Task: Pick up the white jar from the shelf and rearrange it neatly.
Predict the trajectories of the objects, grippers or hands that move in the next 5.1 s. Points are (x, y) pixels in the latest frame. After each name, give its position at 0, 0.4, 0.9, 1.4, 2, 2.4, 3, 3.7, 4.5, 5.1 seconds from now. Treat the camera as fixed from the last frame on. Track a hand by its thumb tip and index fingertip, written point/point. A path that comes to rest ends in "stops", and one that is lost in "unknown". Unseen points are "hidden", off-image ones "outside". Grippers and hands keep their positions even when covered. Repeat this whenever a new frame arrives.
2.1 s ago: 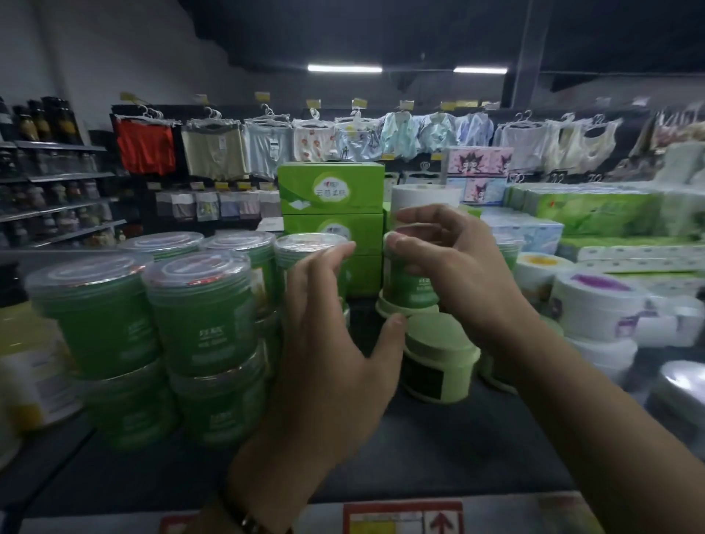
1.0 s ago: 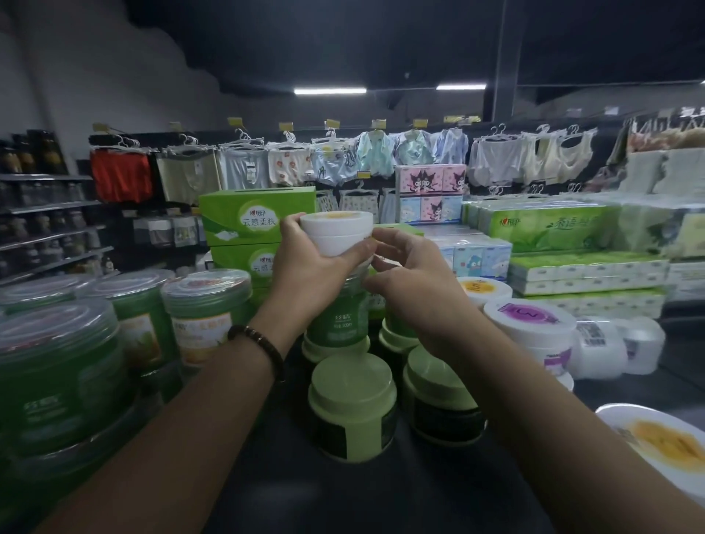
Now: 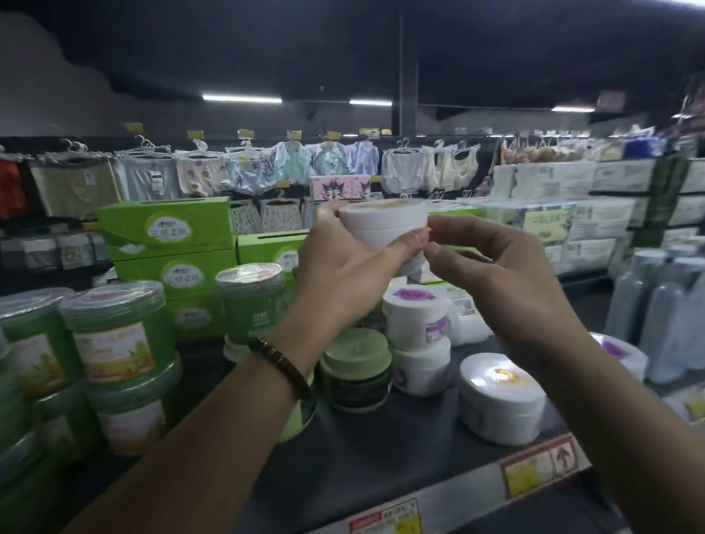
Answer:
white jar with orange label: (384, 235) (457, 263) (492, 316) (499, 337) (506, 345) stops
green tub with clear lid: (253, 303) (253, 303) (253, 303) (253, 303) (253, 303) (253, 303) (253, 303) (253, 303) (252, 301) (250, 289)
left hand: (427, 231)/(359, 210) (513, 273)/(430, 224) (557, 333)/(463, 271) (553, 363)/(475, 297) (560, 366)/(462, 293) (511, 364)/(446, 295) (370, 300)/(345, 265) (281, 289)/(223, 254) (273, 294)/(223, 270) (276, 281)/(221, 258)
right hand: (428, 248)/(429, 222) (506, 275)/(502, 249) (557, 329)/(537, 300) (578, 358)/(546, 327) (573, 372)/(555, 336) (595, 332)/(587, 300) (398, 300)/(394, 278) (305, 314)/(293, 292) (277, 319)/(280, 285) (265, 292)/(281, 263)

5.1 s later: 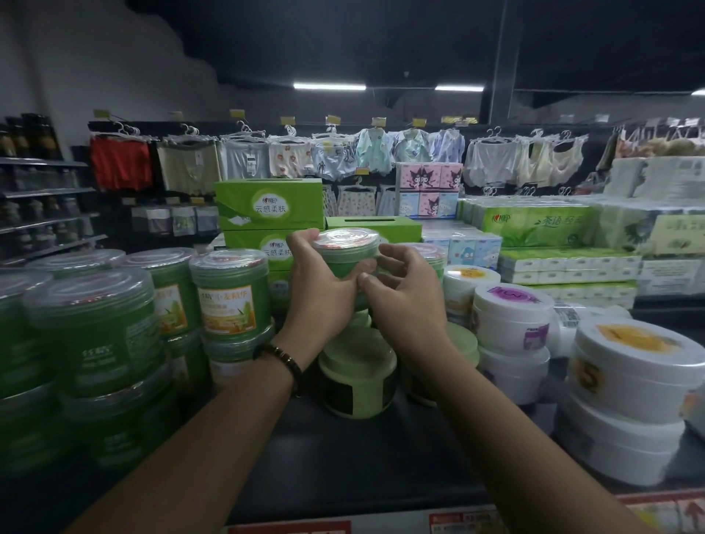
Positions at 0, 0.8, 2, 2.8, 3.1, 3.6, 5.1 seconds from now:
green tub with clear lid: (347, 268) (305, 283) (207, 375) (190, 400) (189, 399) (191, 402) (211, 410)
green tub with clear lid: (427, 264) (427, 264) (427, 264) (427, 264) (427, 264) (427, 264) (415, 278)
left hand: (370, 263)/(321, 236) (344, 287)/(278, 247) (248, 401)/(180, 337) (240, 467)/(167, 371) (236, 468)/(162, 374) (240, 469)/(150, 381) (434, 269)/(385, 239)
right hand: (361, 272)/(377, 246) (284, 285)/(343, 235) (187, 390)/(252, 306) (178, 428)/(223, 347) (179, 427)/(231, 334) (175, 428)/(231, 335) (420, 279)/(444, 256)

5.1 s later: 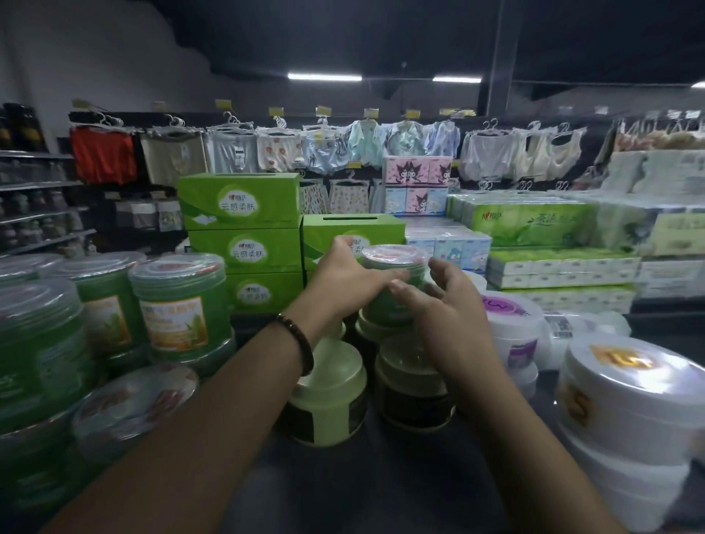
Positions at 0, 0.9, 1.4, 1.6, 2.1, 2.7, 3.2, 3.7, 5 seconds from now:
green tub with clear lid: (392, 284) (385, 273) (345, 272) (316, 281) (212, 315) (138, 356) (117, 366) (113, 362) (114, 360)
left hand: (411, 275)/(360, 241) (427, 265)/(359, 229) (389, 255)/(309, 220) (354, 261)/(275, 225) (257, 296)/(169, 237) (178, 327)/(77, 275) (126, 342)/(34, 290) (98, 491)/(47, 383) (259, 474)/(237, 392)
right hand: (393, 288)/(421, 262) (378, 280)/(404, 237) (394, 290)/(372, 262) (369, 297)/(352, 256) (271, 336)/(250, 286) (139, 391)/(146, 331) (117, 512)/(169, 335) (156, 495)/(173, 337) (301, 442)/(301, 360)

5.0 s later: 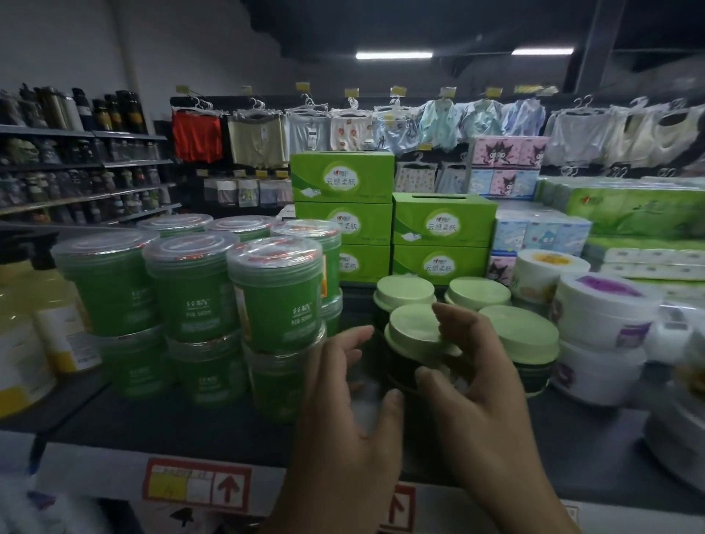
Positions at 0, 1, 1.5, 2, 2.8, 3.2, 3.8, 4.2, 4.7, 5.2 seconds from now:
pale green jar with black label: (419, 348) (425, 354) (419, 365) (417, 368) stops
pale green jar with black label: (403, 297) (403, 297) (403, 297) (403, 297) (403, 297) (411, 300) (408, 301) (412, 296) (415, 282) (424, 294)
left hand: (395, 397)/(378, 330) (444, 387)/(406, 313) (434, 399)/(395, 317) (400, 401)/(383, 322) (417, 217)/(406, 227) (406, 208)/(399, 235) (396, 229)/(394, 256) (396, 222)/(395, 251) (393, 189)/(409, 225) (392, 179)/(420, 221)
right hand: (426, 378)/(428, 311) (441, 400)/(452, 329) (449, 444)/(449, 362) (440, 453)/(447, 367) (447, 280)/(443, 266) (402, 279)/(420, 265) (386, 305)/(413, 277) (383, 290)/(417, 259) (380, 256)/(430, 242) (381, 251)/(452, 238)

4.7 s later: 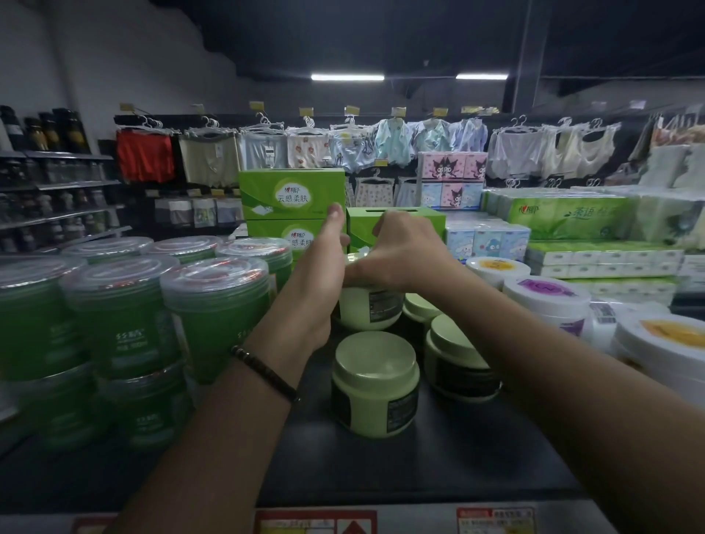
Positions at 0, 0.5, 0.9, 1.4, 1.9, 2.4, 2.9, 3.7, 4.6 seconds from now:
pale green jar with black label: (369, 295) (372, 309) (370, 326) (374, 328) (377, 318) (389, 323) stops
pale green jar with black label: (460, 360) (460, 360) (460, 360) (460, 360) (460, 360) (470, 365) (475, 366) (477, 376) (484, 398)
left hand: (337, 204)/(358, 239) (331, 194)/(366, 234) (337, 202)/(370, 246) (341, 213)/(375, 251) (330, 224)/(355, 239) (434, 325)/(441, 295) (525, 417)/(494, 356) (527, 415)/(495, 354) (529, 443)/(543, 406)
right hand: (331, 271)/(379, 254) (328, 267)/(395, 250) (322, 284)/(398, 261) (320, 287)/(399, 262) (387, 246)/(419, 284) (458, 329)/(461, 304) (454, 344)/(453, 306) (455, 349)/(446, 321) (457, 370)/(444, 342)

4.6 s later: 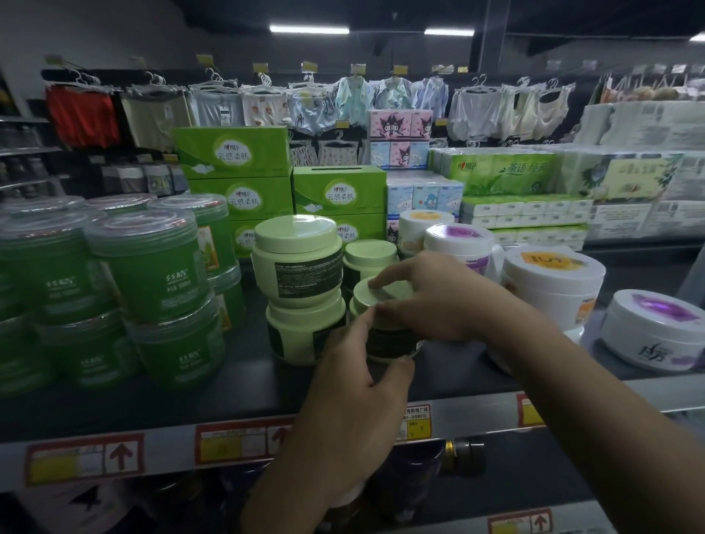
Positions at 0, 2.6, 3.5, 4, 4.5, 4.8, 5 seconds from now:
pale green jar with black label: (386, 319) (408, 299) (401, 300) (402, 306) (407, 317) stops
pale green jar with black label: (369, 261) (385, 252) (379, 225) (388, 247) (391, 257) stops
left hand: (413, 348)/(416, 314) (422, 260)/(391, 211) (421, 281)/(382, 226) (434, 296)/(386, 232) (440, 313)/(374, 239) (446, 317)/(371, 242) (450, 317)/(375, 243)
right hand: (371, 301)/(366, 281) (376, 264)/(361, 243) (374, 220)/(359, 194) (380, 240)/(362, 210) (378, 247)/(364, 218) stops

